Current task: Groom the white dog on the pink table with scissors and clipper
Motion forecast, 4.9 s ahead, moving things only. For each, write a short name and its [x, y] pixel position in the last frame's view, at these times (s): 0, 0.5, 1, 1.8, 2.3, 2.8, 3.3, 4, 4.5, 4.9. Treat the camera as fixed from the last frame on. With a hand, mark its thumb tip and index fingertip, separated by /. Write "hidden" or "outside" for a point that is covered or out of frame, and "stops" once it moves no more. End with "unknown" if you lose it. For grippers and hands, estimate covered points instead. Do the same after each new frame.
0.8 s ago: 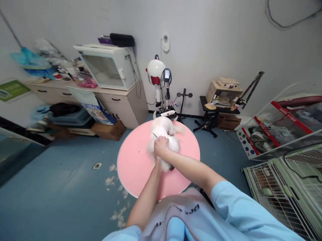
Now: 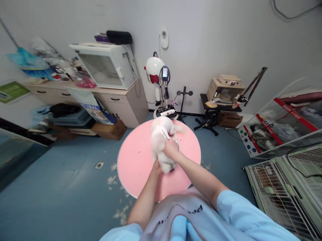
slim scissor-handled forceps: [166, 135] hidden hidden hidden hidden [170, 137] [175, 144] [183, 138] [169, 147] [174, 147]
right hand: [167, 146]/[166, 144] [168, 143]/[167, 142] [167, 142]/[167, 141] [168, 140]/[165, 139] [177, 144]/[175, 147] [167, 149]/[166, 147] [171, 150]/[171, 153] [175, 149]/[175, 143] [164, 162]/[166, 151] [167, 163]/[171, 150]

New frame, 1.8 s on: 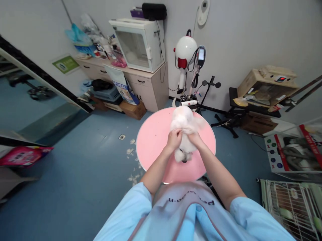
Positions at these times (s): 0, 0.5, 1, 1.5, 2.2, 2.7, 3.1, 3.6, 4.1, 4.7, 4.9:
slim scissor-handled forceps: hidden hidden [188, 127] [191, 136] [202, 132] [184, 137] [189, 138] [204, 146] [192, 149] [195, 150] [196, 150]
left hand: [181, 131]/[184, 132] [187, 139]/[186, 133] [188, 145]/[185, 133] [182, 150]/[182, 150] [182, 144]/[182, 145] [174, 150]/[174, 153] [179, 144]/[180, 140] [183, 146]/[183, 141] [190, 148]/[189, 143] [191, 148]/[190, 142] [189, 145]/[191, 143]
right hand: [185, 131]/[183, 128] [194, 136]/[191, 139] [183, 139]/[182, 137] [186, 141]/[186, 144] [191, 140]/[192, 135] [177, 150]/[181, 140] [180, 152]/[186, 140] [203, 149]/[200, 144] [197, 151]/[192, 149] [199, 154]/[194, 149] [201, 152]/[196, 149]

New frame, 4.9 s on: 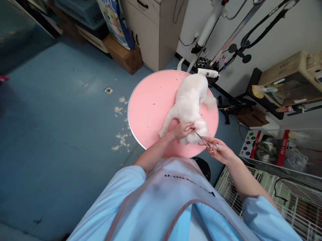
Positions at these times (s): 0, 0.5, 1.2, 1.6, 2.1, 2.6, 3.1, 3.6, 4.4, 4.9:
slim scissor-handled forceps: [203, 140] [204, 138] [204, 140] [206, 139] stops
left hand: [192, 130]/[195, 127] [192, 130]/[198, 126] [200, 130]/[203, 126] [201, 132]/[203, 127] stops
right hand: [209, 145]/[203, 138] [208, 144]/[201, 136] [211, 140]/[204, 137] [211, 147]/[206, 138] [213, 144]/[206, 137] [212, 144]/[206, 137] [212, 143]/[205, 136] [212, 144]/[205, 138] [214, 144]/[207, 136] [216, 143]/[208, 137]

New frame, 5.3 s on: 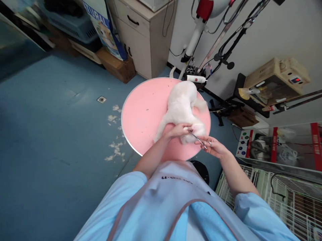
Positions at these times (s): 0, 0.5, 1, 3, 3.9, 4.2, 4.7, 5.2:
slim scissor-handled forceps: [199, 139] [200, 139] [204, 140] [210, 173] [181, 164] [191, 161] [187, 115] [190, 120]
white dog: [182, 110] [182, 110] hidden [181, 105] [181, 105] [188, 99] [185, 97] [181, 98]
right hand: [205, 143]/[199, 138] [206, 142]/[200, 140] [212, 145]/[205, 140] [232, 192]/[206, 168] [181, 176]/[179, 164] [185, 169]/[187, 161] [181, 119]/[183, 120] [183, 119]/[182, 121]

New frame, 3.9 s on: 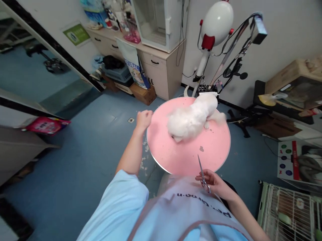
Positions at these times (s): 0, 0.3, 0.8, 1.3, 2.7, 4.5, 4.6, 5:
slim scissor-handled forceps: [203, 175] [212, 173] [204, 127] [207, 132] [200, 136] [210, 165] stops
white dog: [193, 118] [200, 114] [199, 113] [195, 114] [195, 118] [195, 128] stops
left hand: [154, 114]/[154, 117] [193, 123]/[189, 117] [199, 137]/[194, 121] [195, 134]/[193, 128] [185, 132]/[187, 135] [204, 155]/[204, 152] unknown
right hand: [203, 188]/[200, 176] [207, 181]/[209, 173] [198, 131]/[200, 131] [200, 131]/[200, 133] [195, 135]/[193, 136] [219, 169]/[209, 170] [218, 171]/[208, 170] [216, 168]/[206, 169]

